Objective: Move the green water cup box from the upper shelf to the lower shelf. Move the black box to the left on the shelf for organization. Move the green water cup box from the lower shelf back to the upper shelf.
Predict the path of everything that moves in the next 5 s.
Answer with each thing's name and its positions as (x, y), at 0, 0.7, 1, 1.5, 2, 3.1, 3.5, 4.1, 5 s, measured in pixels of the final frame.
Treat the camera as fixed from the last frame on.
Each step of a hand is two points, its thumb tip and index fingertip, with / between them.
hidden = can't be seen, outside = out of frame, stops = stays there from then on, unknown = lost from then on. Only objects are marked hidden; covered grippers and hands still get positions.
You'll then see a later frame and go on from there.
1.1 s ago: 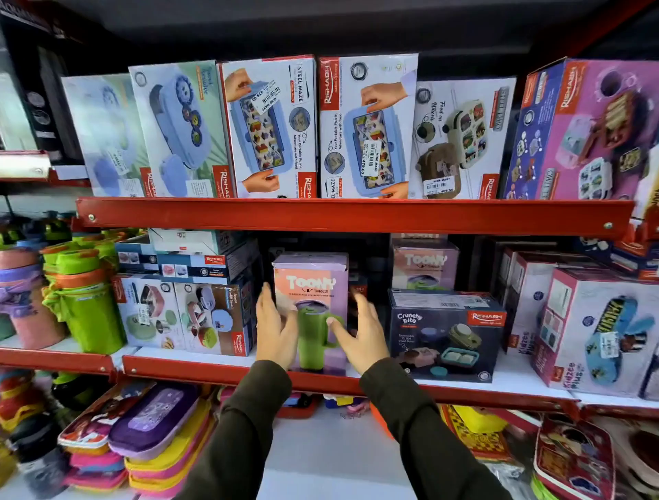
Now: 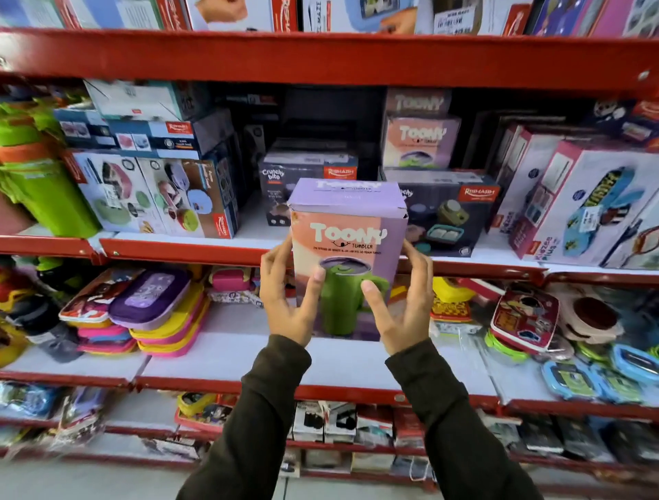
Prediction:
purple Toony green tumbler box: (345, 263) (358, 332) (360, 335) (360, 335) (360, 335) (360, 335) (360, 335) (358, 333) (379, 299)
black Crunchy Bite lunch box carton: (441, 213) (441, 213) (441, 213) (441, 213) (425, 203) (305, 203) (305, 209) stops
left hand: (316, 267)/(295, 242) (341, 344)/(328, 321) (342, 347)/(323, 316) (376, 235)/(360, 203) (368, 212)/(357, 192) (259, 222)/(249, 204) (259, 230)/(245, 208) (333, 345)/(326, 315) (347, 278)/(337, 256)
right hand: (370, 279)/(401, 240) (375, 345)/(394, 324) (375, 348)/(396, 315) (462, 242)/(501, 216) (470, 224)/(485, 207) (355, 227)/(366, 210) (355, 233)/(366, 214) (381, 349)/(387, 329) (409, 301)/(425, 275)

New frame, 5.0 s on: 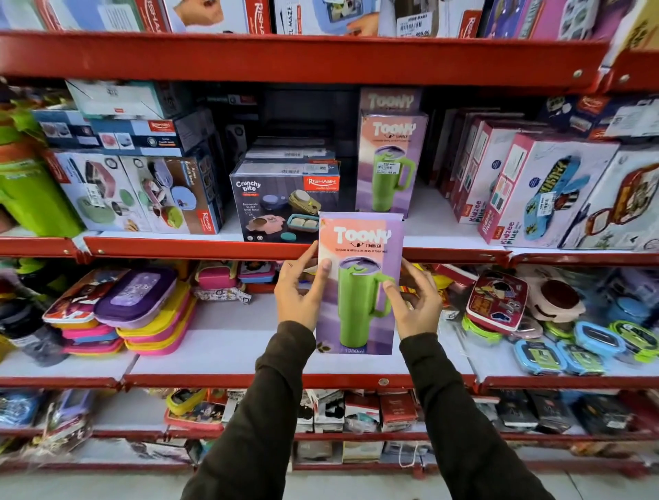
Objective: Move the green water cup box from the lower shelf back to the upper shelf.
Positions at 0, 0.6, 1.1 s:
purple Toony green tumbler box: (357, 282) (407, 193) (401, 188)
left hand: (327, 263)/(317, 244) (371, 176)/(359, 149) (374, 186)/(364, 158)
right hand: (384, 282)/(398, 257) (439, 199)/(463, 172) (425, 195)/(441, 170)

